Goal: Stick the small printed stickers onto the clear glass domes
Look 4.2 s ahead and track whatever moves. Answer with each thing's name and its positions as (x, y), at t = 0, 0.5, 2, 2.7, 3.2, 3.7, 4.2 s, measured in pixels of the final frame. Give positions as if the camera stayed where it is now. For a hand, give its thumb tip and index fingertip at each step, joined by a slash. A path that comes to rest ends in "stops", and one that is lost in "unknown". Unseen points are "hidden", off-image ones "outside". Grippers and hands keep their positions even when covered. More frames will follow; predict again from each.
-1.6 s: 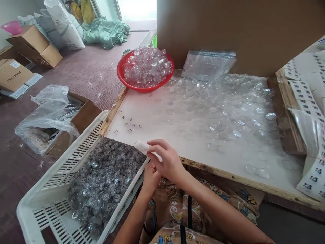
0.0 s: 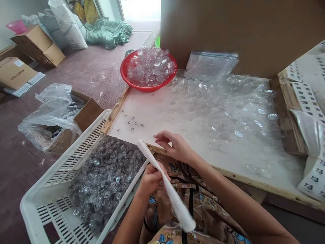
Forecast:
white sticker strip: (164, 178) (148, 187) (145, 157) (145, 158) (145, 157) (146, 158) (146, 161)
left hand: (162, 171)/(162, 173) (149, 175)/(156, 183) (148, 154)/(148, 151) (148, 156)/(148, 153) stops
right hand: (159, 141)/(155, 138) (163, 161)/(162, 161) (182, 131)/(181, 131) (174, 133)/(172, 133) (172, 139)/(171, 137) (174, 138)/(171, 138) (172, 136)/(169, 135)

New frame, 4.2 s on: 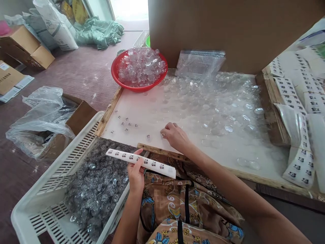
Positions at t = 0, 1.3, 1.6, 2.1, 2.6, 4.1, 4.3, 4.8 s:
white sticker strip: (141, 161) (149, 166) (149, 170) (150, 169) (148, 167) (141, 164) (143, 165) (132, 162)
clear glass dome: (163, 135) (158, 158) (161, 157) (159, 163) (176, 151) (165, 138) (149, 140) (146, 140)
left hand: (142, 158)/(141, 152) (156, 157)/(158, 161) (153, 156)/(155, 161) (157, 158)/(159, 165) (152, 154)/(155, 160) (137, 153)/(147, 154) (137, 153)/(145, 154) (137, 164)/(143, 159)
right hand: (166, 135)/(163, 135) (160, 154)/(159, 157) (166, 152)/(166, 157) (162, 157)/(161, 162) (175, 150)/(176, 153) (162, 139)/(163, 138) (155, 137)/(152, 135) (165, 165)/(164, 164)

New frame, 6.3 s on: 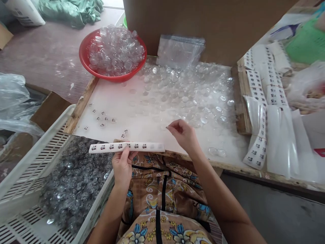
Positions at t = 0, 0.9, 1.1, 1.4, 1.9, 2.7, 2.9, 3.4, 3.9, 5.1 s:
white sticker strip: (127, 147) (118, 155) (115, 156) (120, 155) (124, 153) (125, 154) (127, 152) stops
clear glass dome: hidden (150, 133) (149, 134) (142, 137) (130, 138) stops
clear glass dome: hidden hidden hidden hidden hidden hidden (160, 134) (151, 135) (148, 137) (148, 137)
left hand: (129, 147)/(127, 144) (120, 155)/(119, 151) (118, 156)/(116, 153) (120, 155)/(120, 151) (125, 154)/(125, 150) (125, 154)/(125, 149) (126, 153)/(126, 150) (126, 154)/(126, 150) stops
right hand: (168, 129)/(169, 131) (153, 130)/(150, 127) (156, 128)/(153, 127) (149, 138)/(145, 134) (158, 133)/(153, 134) (162, 131)/(163, 132) (160, 133)/(161, 134) (153, 133)/(149, 128) (170, 130)/(166, 125) (167, 130)/(161, 127)

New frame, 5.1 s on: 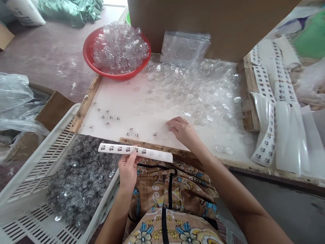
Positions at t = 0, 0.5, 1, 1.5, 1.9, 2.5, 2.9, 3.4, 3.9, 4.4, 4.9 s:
white sticker strip: (135, 150) (137, 151) (136, 152) (136, 151) (140, 152) (141, 153) (141, 153) (138, 153) (115, 155) (123, 153) (133, 152)
left hand: (135, 151)/(135, 148) (141, 153)/(141, 148) (138, 153)/(138, 150) (139, 152)/(138, 149) (141, 153)/(140, 146) (138, 153)/(141, 148) (139, 153)/(142, 148) (135, 153)/(138, 148) (114, 154)/(116, 150) (119, 152)/(121, 148) (129, 152)/(131, 147)
right hand: (173, 127)/(167, 125) (151, 152)/(149, 152) (173, 126)/(175, 128) (171, 125)/(170, 125) (156, 135)/(153, 132) (166, 133)/(168, 134) (166, 135)/(167, 136) (164, 133)/(166, 126) (125, 130)/(119, 124) (134, 112)/(132, 103) (161, 128)/(152, 120)

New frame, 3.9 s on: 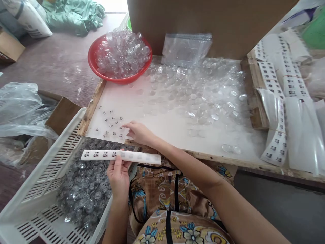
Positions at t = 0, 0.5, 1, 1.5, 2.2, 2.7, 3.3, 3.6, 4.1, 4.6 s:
white sticker strip: (121, 156) (128, 154) (138, 153) (146, 150) (152, 156) (152, 155) (153, 155) (152, 156) stops
clear glass dome: hidden hidden hidden hidden hidden hidden (178, 133) (180, 136) (153, 138) (153, 138)
left hand: (120, 155)/(122, 151) (124, 153)/(127, 149) (134, 153)/(136, 148) (145, 151)/(148, 147) (159, 160)/(159, 159) (156, 157)/(156, 152) (157, 156)/(157, 153) (156, 157)/(156, 153) (155, 157)/(155, 155) (157, 162)/(156, 165)
right hand: (130, 131)/(124, 126) (138, 114)/(135, 105) (165, 129)/(156, 121) (161, 147)/(157, 141) (155, 154)/(154, 157) (182, 129)/(185, 133) (180, 132)/(180, 133) (182, 135)/(181, 134) (157, 141)/(156, 141) (148, 154)/(147, 157)

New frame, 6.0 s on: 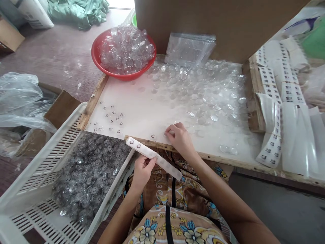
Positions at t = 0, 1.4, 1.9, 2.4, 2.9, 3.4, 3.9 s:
clear glass dome: (167, 134) hidden (153, 137) stops
clear glass dome: hidden hidden (171, 134) (162, 134) (156, 137) stops
left hand: (158, 158)/(158, 157) (163, 161)/(161, 162) (161, 159)/(161, 159) (162, 160)/(162, 161) (160, 159)/(160, 159) (165, 165)/(161, 168) (161, 161)/(162, 162)
right hand: (167, 133)/(166, 133) (153, 144)/(151, 147) (172, 133)/(173, 135) (166, 133)/(165, 127) (168, 132)/(163, 131) (147, 145)/(145, 147) (171, 129)/(174, 131)

